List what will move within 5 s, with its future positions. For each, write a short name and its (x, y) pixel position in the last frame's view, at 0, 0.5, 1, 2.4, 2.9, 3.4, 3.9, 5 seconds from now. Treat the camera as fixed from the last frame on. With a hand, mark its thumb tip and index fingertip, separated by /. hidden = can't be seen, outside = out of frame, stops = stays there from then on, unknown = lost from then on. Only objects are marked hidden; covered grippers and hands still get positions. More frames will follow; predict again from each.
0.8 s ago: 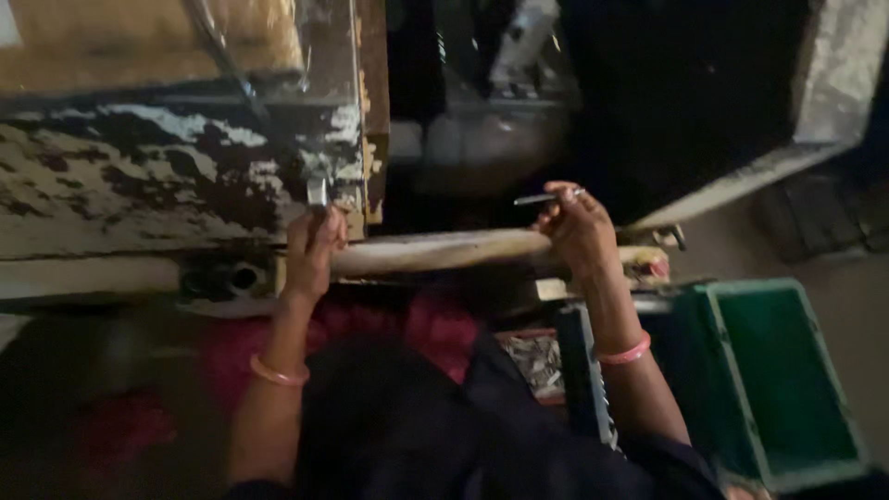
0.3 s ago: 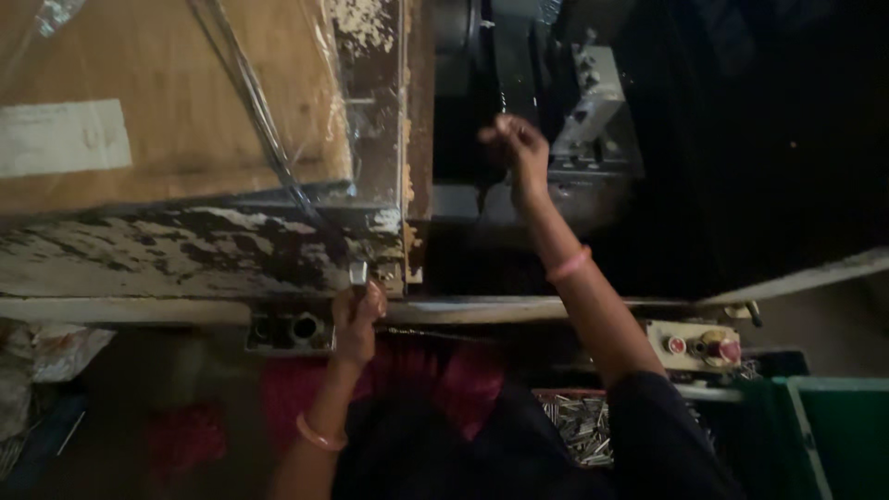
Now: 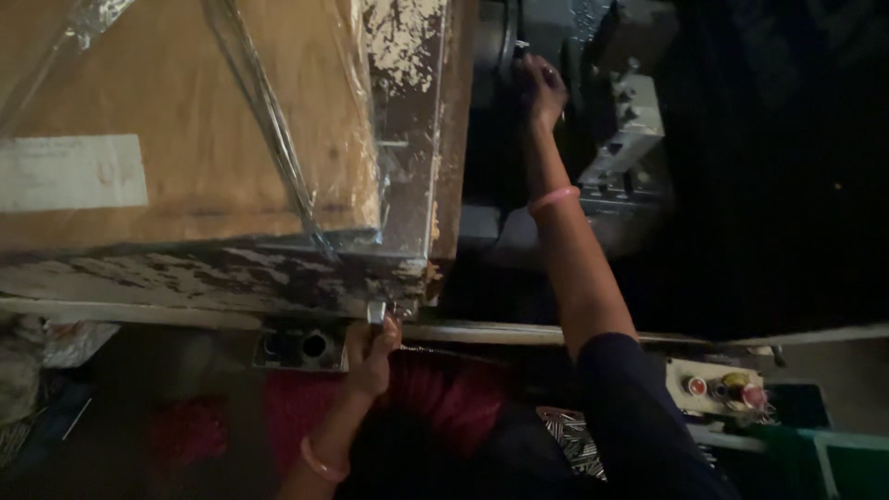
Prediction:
small steel rod: (547, 74) (537, 55) hidden hidden hidden hidden hidden hidden
sliding machine door with peeling paint and cardboard cover: (229, 201) (229, 201) (229, 201) (229, 201) (229, 201) (229, 201) (229, 201) (435, 253)
left hand: (394, 331)/(389, 341) (396, 331)/(394, 340) (391, 337)/(393, 340) (264, 352)/(279, 360) (279, 352)/(268, 363) (313, 341)/(297, 343) (365, 294)/(352, 290) (468, 303)/(448, 290)
right hand: (534, 59)/(538, 53) (574, 33)/(562, 31) (514, 27)/(506, 42) (524, 38)/(515, 47) (518, 34)/(507, 49) (504, 69)/(506, 84) (479, 170)/(491, 150) (664, 338)/(679, 335)

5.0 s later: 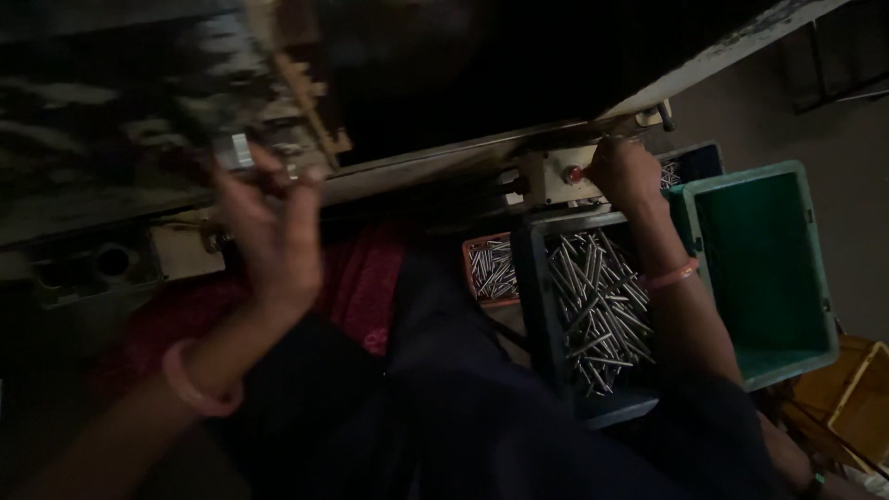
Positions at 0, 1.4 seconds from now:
sliding machine door with peeling paint and cardboard cover: (125, 97) (550, 5)
left hand: (314, 174)/(279, 162) (644, 146)/(693, 66)
right hand: (584, 170)/(599, 163) (810, 157)/(812, 154)

